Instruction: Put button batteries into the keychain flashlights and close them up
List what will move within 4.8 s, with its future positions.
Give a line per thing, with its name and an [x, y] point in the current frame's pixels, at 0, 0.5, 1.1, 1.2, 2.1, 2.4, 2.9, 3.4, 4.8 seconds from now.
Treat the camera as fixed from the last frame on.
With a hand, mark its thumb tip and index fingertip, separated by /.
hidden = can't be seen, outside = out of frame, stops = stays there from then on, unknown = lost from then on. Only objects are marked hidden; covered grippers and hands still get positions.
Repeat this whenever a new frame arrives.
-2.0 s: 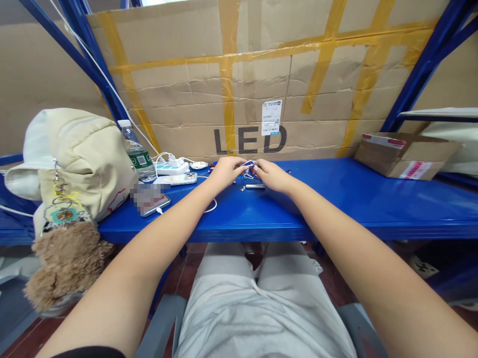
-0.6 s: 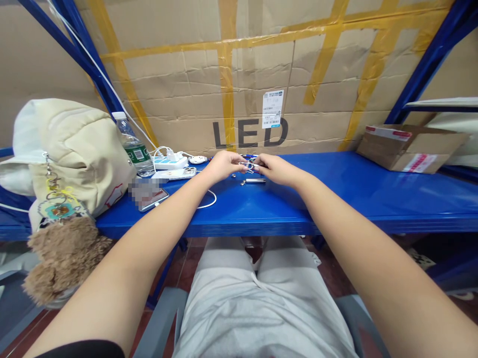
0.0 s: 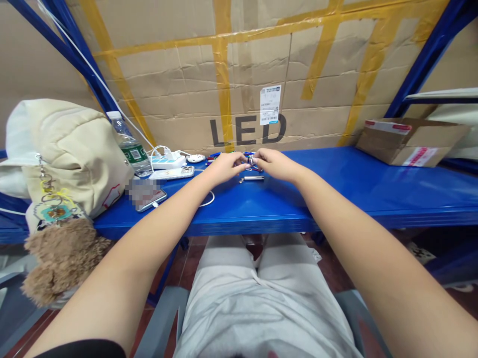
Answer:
black keychain flashlight: [252, 160] [261, 164] [266, 164] [265, 164] [262, 166] [256, 165] [255, 161] [254, 158] [252, 170]
left hand: [249, 167]/[247, 166] [252, 168]/[250, 159] [250, 165]/[254, 167] [251, 164]/[251, 168] [248, 167]/[246, 171] [246, 160]/[244, 163] [248, 154]/[244, 165] [247, 150]/[245, 158] [233, 168]/[228, 175]
right hand: [254, 161]/[256, 165] [254, 160]/[262, 165] [255, 159]/[264, 164] [255, 159]/[265, 163] [251, 163]/[262, 167] [246, 159]/[258, 166] [250, 158]/[261, 163] [246, 155]/[259, 161] [248, 176]/[254, 176]

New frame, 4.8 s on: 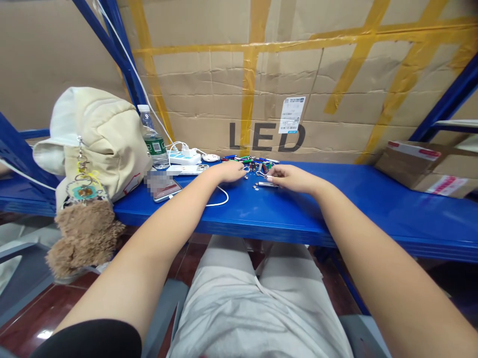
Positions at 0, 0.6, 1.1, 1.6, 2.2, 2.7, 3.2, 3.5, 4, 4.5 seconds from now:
black keychain flashlight: [270, 176] [272, 174] [266, 169] [268, 168] [265, 169] [262, 180] [285, 180] [282, 182] [271, 176] [270, 180]
left hand: [249, 172]/[242, 177] [266, 171]/[263, 174] [264, 166]/[258, 172] [266, 162]/[259, 171] [254, 164]/[245, 175] [251, 178]/[240, 181] [257, 177]/[250, 178] [262, 185]/[258, 183] [266, 174]/[270, 169] [266, 174]/[269, 161]
right hand: [265, 182]/[270, 182] [268, 171]/[271, 179] [263, 171]/[265, 174] [259, 171]/[267, 174] [262, 173]/[262, 168] [260, 179]/[258, 174] [282, 179]/[281, 178] [282, 183]/[280, 182] [270, 172]/[269, 169] [269, 175]/[266, 168]

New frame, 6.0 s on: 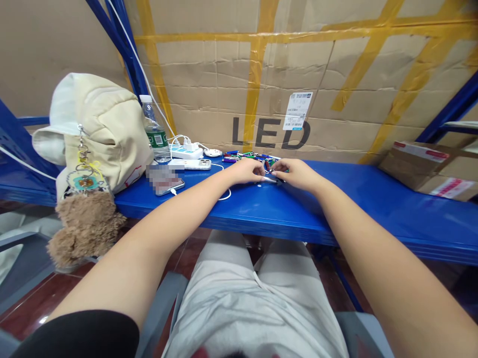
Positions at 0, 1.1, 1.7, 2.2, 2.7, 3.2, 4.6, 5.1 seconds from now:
black keychain flashlight: [278, 177] [272, 170] [273, 170] [273, 169] [279, 173] [276, 172] stops
left hand: [263, 179]/[264, 178] [265, 168]/[265, 166] [266, 172]/[273, 166] [265, 172]/[266, 168] [267, 167]/[272, 166] stops
right hand: [274, 173]/[271, 172] [272, 172]/[269, 171] [270, 172]/[270, 156] [267, 173]/[268, 160] [267, 167]/[272, 168] [264, 169]/[275, 176] [262, 175]/[278, 177] [266, 170]/[275, 173]

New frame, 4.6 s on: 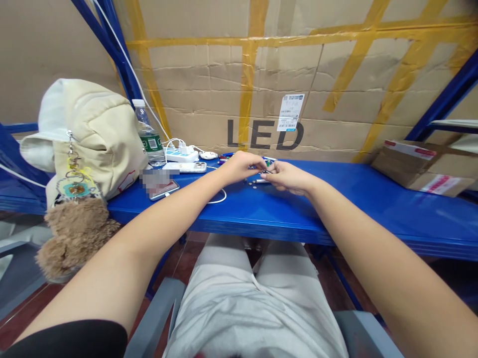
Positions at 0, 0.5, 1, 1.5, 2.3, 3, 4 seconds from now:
left hand: [261, 171]/[265, 171] [262, 170]/[264, 170] [260, 167]/[264, 160] [259, 171]/[264, 165] [259, 167]/[264, 164] [260, 166]/[264, 162] [263, 169]/[263, 156]
right hand: [256, 177]/[272, 178] [260, 172]/[269, 175] [259, 167]/[272, 173] [260, 175]/[269, 181] [260, 167]/[271, 175] [261, 165]/[269, 175] [262, 161]/[265, 176]

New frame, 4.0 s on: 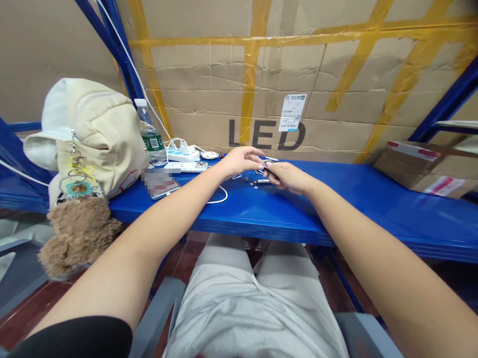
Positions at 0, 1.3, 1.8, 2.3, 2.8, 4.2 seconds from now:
left hand: [264, 169]/[265, 157] [267, 171]/[267, 162] [266, 169]/[266, 169] [274, 164]/[270, 170] [270, 185]/[270, 180] [266, 165]/[268, 164]
right hand: [263, 161]/[267, 176] [267, 164]/[270, 176] [270, 163]/[271, 176] [269, 162]/[268, 174] [270, 157]/[277, 172] [262, 175]/[265, 170]

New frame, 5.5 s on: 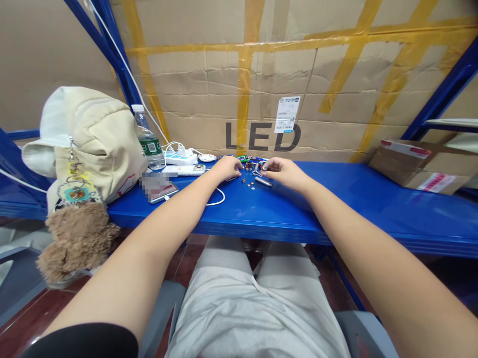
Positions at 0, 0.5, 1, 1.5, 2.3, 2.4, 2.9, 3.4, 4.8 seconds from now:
left hand: [240, 174]/[243, 170] [262, 171]/[271, 161] [261, 169]/[265, 162] [263, 173]/[265, 170] [246, 179]/[247, 180] [252, 174]/[253, 174] [260, 173]/[260, 171] [259, 167]/[258, 166] [256, 171]/[258, 170]
right hand: [261, 175]/[263, 170] [261, 175]/[265, 171] [261, 175]/[263, 171] [264, 176]/[264, 170] [263, 175]/[265, 172] [263, 176]/[264, 173] [260, 178]/[258, 175] [260, 172]/[265, 167] [258, 171]/[267, 180]

